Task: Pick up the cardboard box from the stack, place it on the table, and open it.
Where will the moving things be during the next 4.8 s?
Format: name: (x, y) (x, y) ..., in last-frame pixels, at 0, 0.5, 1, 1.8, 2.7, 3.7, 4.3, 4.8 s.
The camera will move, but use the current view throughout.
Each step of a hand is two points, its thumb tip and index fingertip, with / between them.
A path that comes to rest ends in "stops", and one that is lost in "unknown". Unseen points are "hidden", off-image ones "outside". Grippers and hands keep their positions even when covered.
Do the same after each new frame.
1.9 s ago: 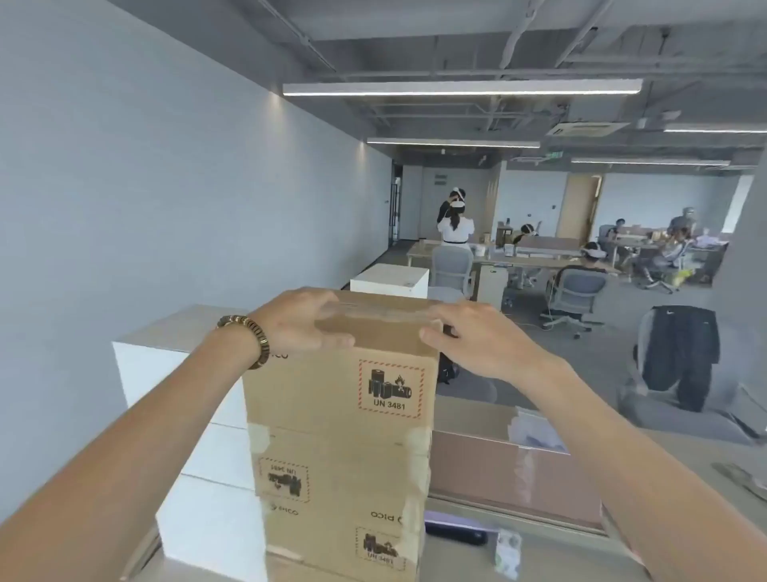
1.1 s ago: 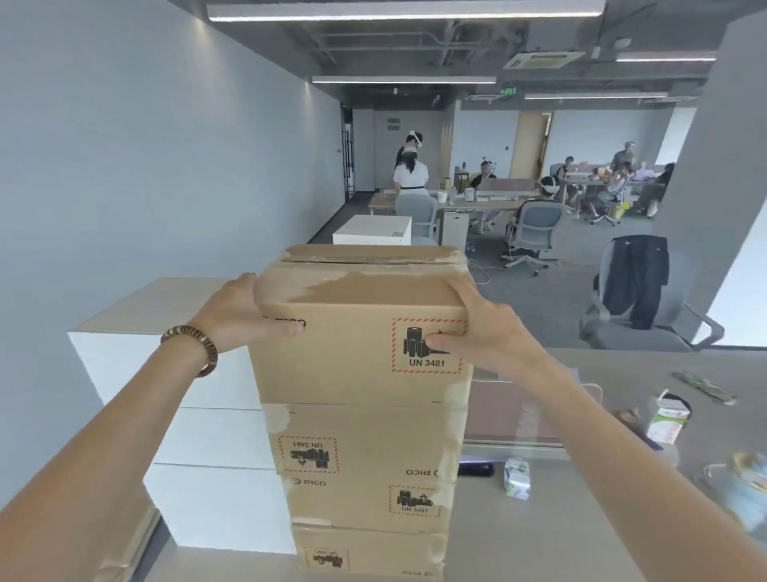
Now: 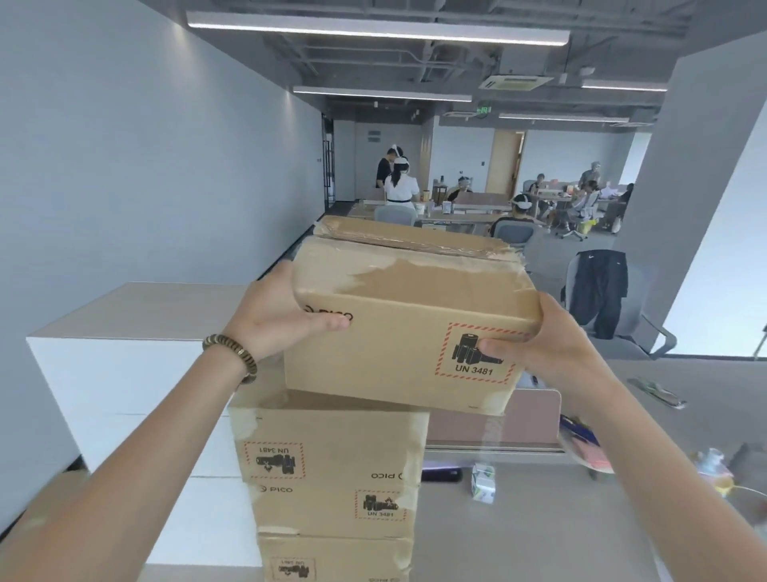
brown cardboard box: (410, 314) (608, 403) (623, 544) outside outside outside outside outside
left hand: (348, 319)/(312, 286) (555, 418)/(501, 370) outside/(512, 510) outside outside outside outside (472, 568)/(450, 524)
right hand: (480, 346)/(511, 304) (695, 466)/(723, 418) outside/(719, 581) outside outside outside outside outside/(573, 545)

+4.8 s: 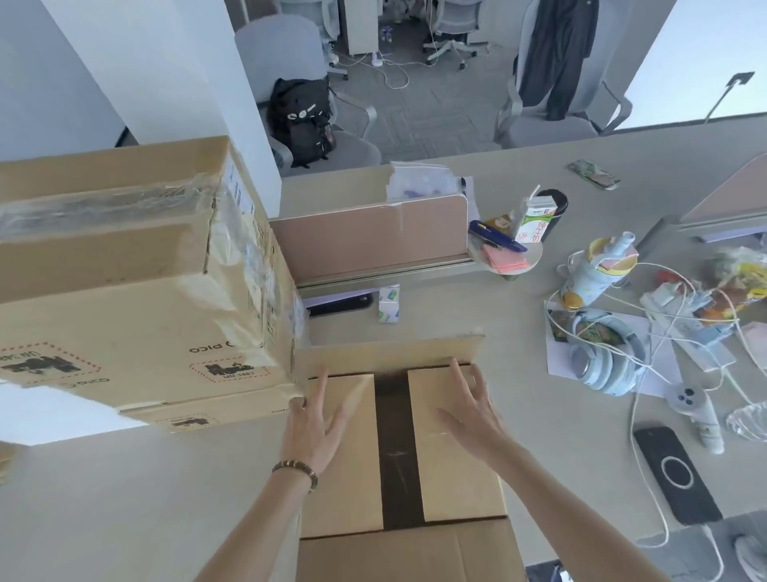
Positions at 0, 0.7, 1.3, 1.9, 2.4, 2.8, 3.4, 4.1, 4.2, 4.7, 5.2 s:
brown cardboard box: (401, 454) (409, 449) (410, 463) (409, 481) (432, 517) (420, 498) (416, 494) (419, 491) (421, 490) (392, 464) (392, 464)
left hand: (344, 402)/(324, 366) (337, 377)/(330, 368) (358, 397)/(326, 369) (396, 480)/(363, 413) (313, 498)/(325, 441) (336, 512)/(295, 469) (328, 520)/(299, 458) (336, 503)/(298, 464) (342, 501)/(297, 469) (283, 467)/(228, 444) outside
right hand: (438, 409)/(454, 359) (440, 375)/(456, 351) (437, 394)/(459, 360) (428, 480)/(433, 418) (526, 453)/(516, 394) (504, 465)/(513, 420) (510, 477)/(504, 412) (496, 467)/(504, 414) (496, 465)/(504, 414) (426, 424)/(434, 374) (93, 381)/(86, 298)

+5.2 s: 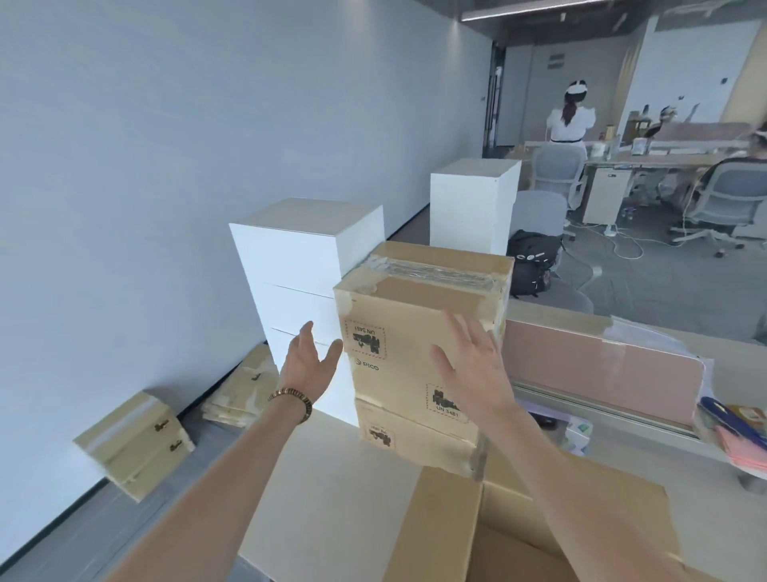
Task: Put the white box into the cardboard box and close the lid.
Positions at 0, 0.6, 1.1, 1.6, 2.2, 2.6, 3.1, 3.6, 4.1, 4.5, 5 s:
white box: (307, 244) (307, 244) (298, 242) (294, 239) (282, 213) (327, 209) (456, 242) (706, 408) (663, 548) outside outside
left hand: (338, 338)/(308, 320) (246, 246)/(218, 233) (258, 254)/(257, 235) (250, 249)/(264, 234) (237, 229)/(248, 209) (272, 227)/(287, 203) (376, 266)/(387, 227) (591, 443)/(569, 369) (559, 580)/(545, 513) outside/(507, 534) outside/(501, 557)
right hand: (435, 345)/(447, 307) (314, 253)/(345, 243) (306, 260)/(346, 225) (301, 260)/(347, 225) (301, 238)/(339, 195) (354, 246)/(395, 197) (503, 325)/(583, 267) outside outside outside outside

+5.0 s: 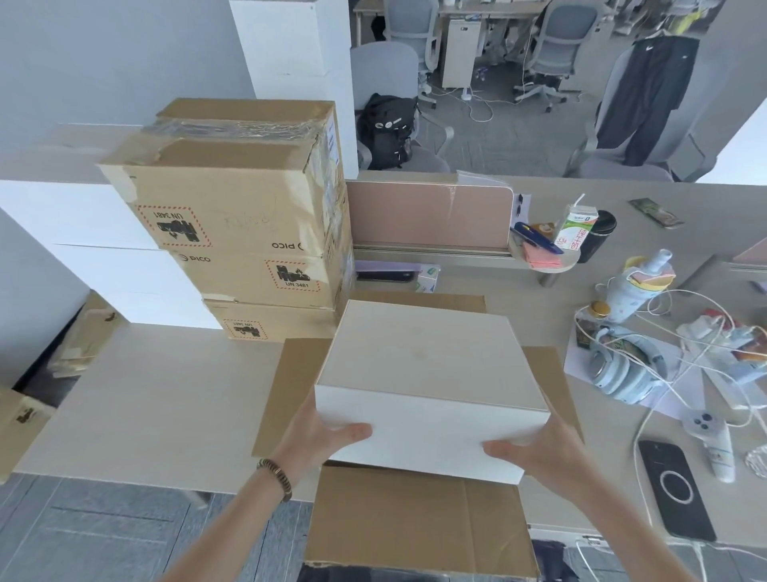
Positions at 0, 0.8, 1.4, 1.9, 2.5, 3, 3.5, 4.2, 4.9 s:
brown cardboard box: (419, 504) (419, 504) (419, 504) (419, 504) (413, 422) (415, 410) (416, 403) (416, 406) (417, 382)
white box: (429, 390) (424, 390) (416, 391) (415, 394) (413, 381) stops
left hand: (373, 433)/(351, 390) (373, 431)/(341, 390) (363, 439)/(333, 388) (366, 436)/(336, 382) (295, 400)/(274, 391) (356, 399)/(362, 370) (366, 408)/(368, 372) (308, 479)/(308, 412) (364, 397)/(347, 358)
right hand: (483, 450)/(504, 409) (473, 442)/(497, 402) (465, 450)/(494, 393) (467, 445)/(498, 397) (505, 417)/(534, 398) (467, 402)/(460, 383) (460, 415)/(460, 384) (513, 485)/(514, 435) (473, 405)/(505, 375)

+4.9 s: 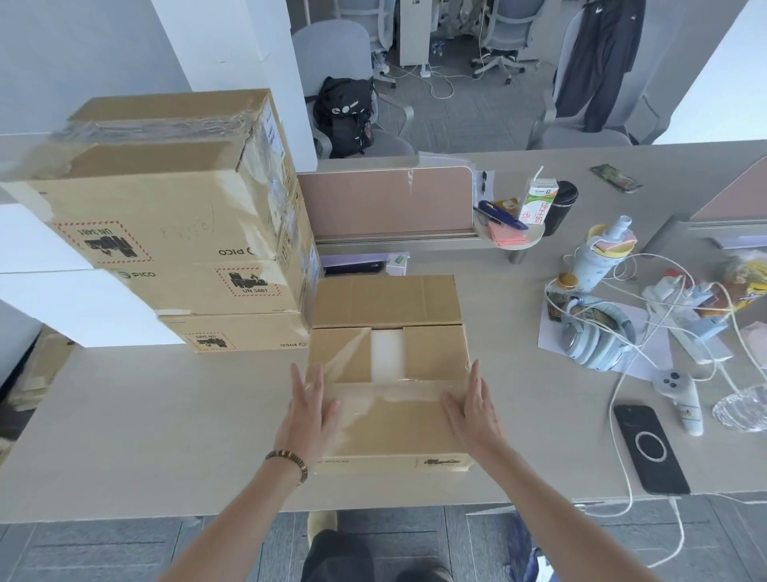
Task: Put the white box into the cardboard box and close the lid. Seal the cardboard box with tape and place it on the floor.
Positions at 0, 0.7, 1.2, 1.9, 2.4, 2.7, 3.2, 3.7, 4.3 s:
brown cardboard box: (389, 378) (396, 385) (396, 388) (394, 397) (399, 417) (398, 420) (395, 420) (399, 403) (399, 403)
left hand: (336, 400)/(315, 362) (340, 353)/(318, 322) (340, 350)/(317, 325) (309, 292)/(323, 298) (340, 349)/(323, 334) (332, 348)/(316, 321) (336, 340)/(316, 316) (362, 284)/(345, 273) (399, 213)/(387, 203)
right hand: (447, 394)/(477, 360) (449, 362)/(478, 350) (447, 361)/(461, 366) (474, 283)/(453, 304) (444, 350)/(451, 357) (444, 348)/(472, 329) (444, 343)/(471, 324) (436, 306)/(454, 291) (401, 253)/(414, 250)

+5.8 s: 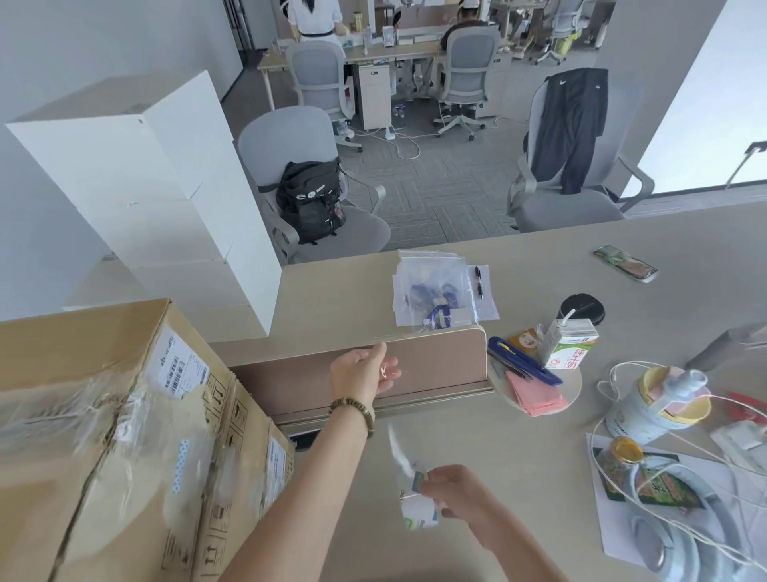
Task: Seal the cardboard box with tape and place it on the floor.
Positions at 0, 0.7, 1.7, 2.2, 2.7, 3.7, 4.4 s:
roll of clear packing tape: (419, 504) (422, 468) outside outside outside outside outside
left hand: (383, 344)/(381, 355) (411, 308)/(415, 312) (311, 449)/(286, 434) outside outside outside outside
right hand: (418, 491)/(429, 499) (424, 462)/(433, 474) outside outside outside outside outside

